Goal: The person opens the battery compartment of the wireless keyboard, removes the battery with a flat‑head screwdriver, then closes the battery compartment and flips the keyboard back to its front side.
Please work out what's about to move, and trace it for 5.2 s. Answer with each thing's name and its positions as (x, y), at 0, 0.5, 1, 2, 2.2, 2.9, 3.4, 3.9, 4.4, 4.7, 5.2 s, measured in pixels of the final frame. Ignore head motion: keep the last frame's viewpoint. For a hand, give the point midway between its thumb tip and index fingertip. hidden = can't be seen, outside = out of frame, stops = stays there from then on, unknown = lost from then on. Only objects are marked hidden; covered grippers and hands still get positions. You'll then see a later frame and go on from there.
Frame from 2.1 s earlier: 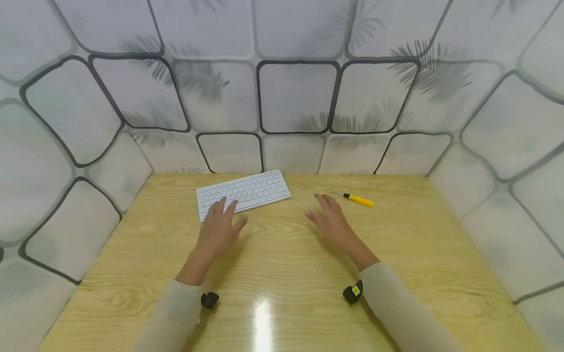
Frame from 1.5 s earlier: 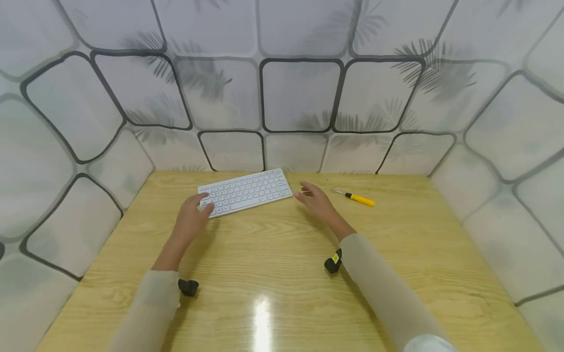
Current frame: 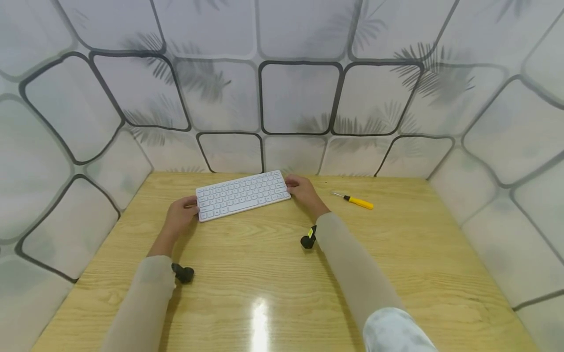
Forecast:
white wireless keyboard: (243, 195) (243, 195) (244, 196) (254, 204) (258, 206) (271, 214) (279, 220) (285, 226) (289, 230) stops
left hand: (199, 202) (198, 203) (199, 204) (208, 208) (212, 210) (224, 214) (232, 218) (237, 223) stops
right hand: (286, 185) (285, 185) (286, 187) (298, 198) (302, 201) (317, 213) (328, 222) (334, 229) (339, 233) stops

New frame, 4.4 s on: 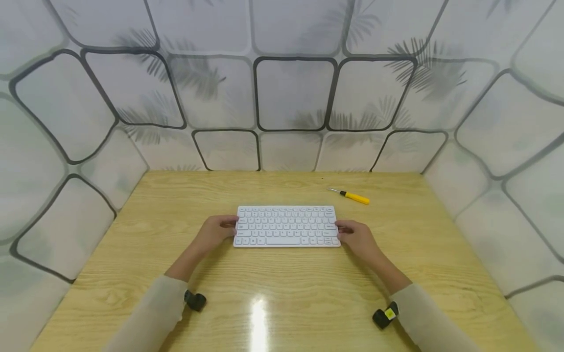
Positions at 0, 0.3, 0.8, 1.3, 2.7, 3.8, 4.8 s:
white wireless keyboard: (286, 226) (287, 226) (286, 225) (288, 218) (288, 201) (297, 199) (313, 195)
left hand: (238, 224) (238, 223) (238, 220) (239, 205) (249, 178) (271, 167) (304, 159)
right hand: (336, 228) (337, 228) (336, 228) (336, 229) (320, 226) (285, 174) (302, 146)

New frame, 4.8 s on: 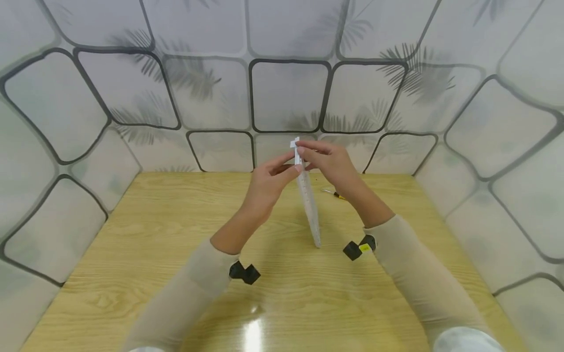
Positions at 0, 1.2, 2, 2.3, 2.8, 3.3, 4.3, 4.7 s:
white wireless keyboard: (308, 196) (323, 193) (354, 197) (360, 201) (362, 208) (359, 215) (315, 228) (300, 228)
small white battery cover: hidden hidden hidden (380, 161) (387, 173) (387, 187) (344, 210) (330, 210)
left hand: (299, 159) (325, 175) (321, 211) (312, 212) (309, 211) (305, 211) (268, 211) (254, 212)
right hand: (297, 147) (325, 146) (381, 155) (396, 163) (408, 178) (407, 196) (360, 220) (345, 220)

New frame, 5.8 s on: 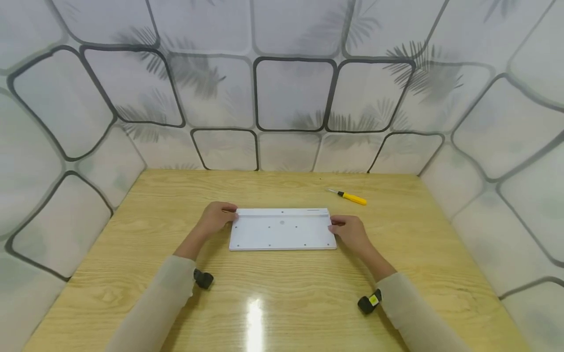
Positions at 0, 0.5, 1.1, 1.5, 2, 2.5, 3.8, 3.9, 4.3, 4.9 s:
left hand: (237, 211) (237, 209) (237, 211) (244, 204) (287, 205) (308, 208) (313, 211) stops
right hand: (330, 222) (328, 218) (321, 210) stops

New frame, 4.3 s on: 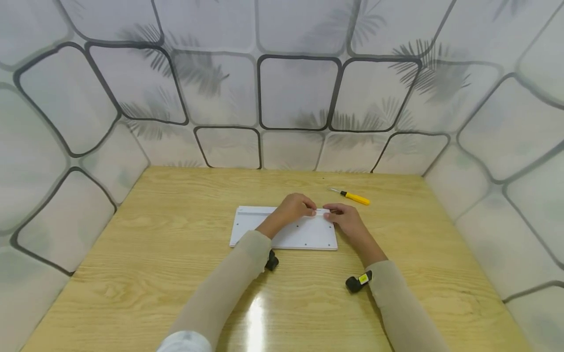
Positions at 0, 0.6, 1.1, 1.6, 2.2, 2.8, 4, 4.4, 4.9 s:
small white battery cover: (317, 211) (317, 211) (318, 210) (311, 202) (277, 192) (259, 189) stops
left hand: (316, 211) (316, 210) (316, 210) (308, 200) (275, 190) (255, 187) (256, 186) (261, 183) (283, 193)

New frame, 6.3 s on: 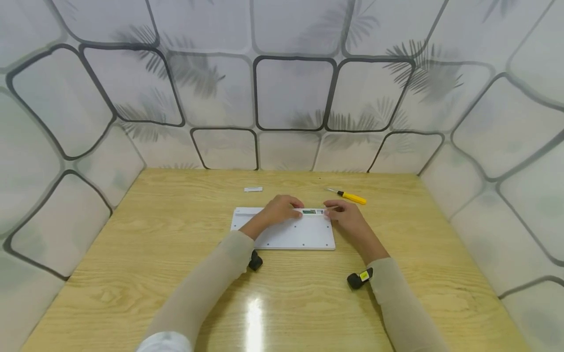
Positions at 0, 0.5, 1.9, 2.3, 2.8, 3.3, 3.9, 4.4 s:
right hand: (325, 207) (349, 191) (349, 197) (350, 198) (351, 195) (354, 193) (356, 183) (349, 179)

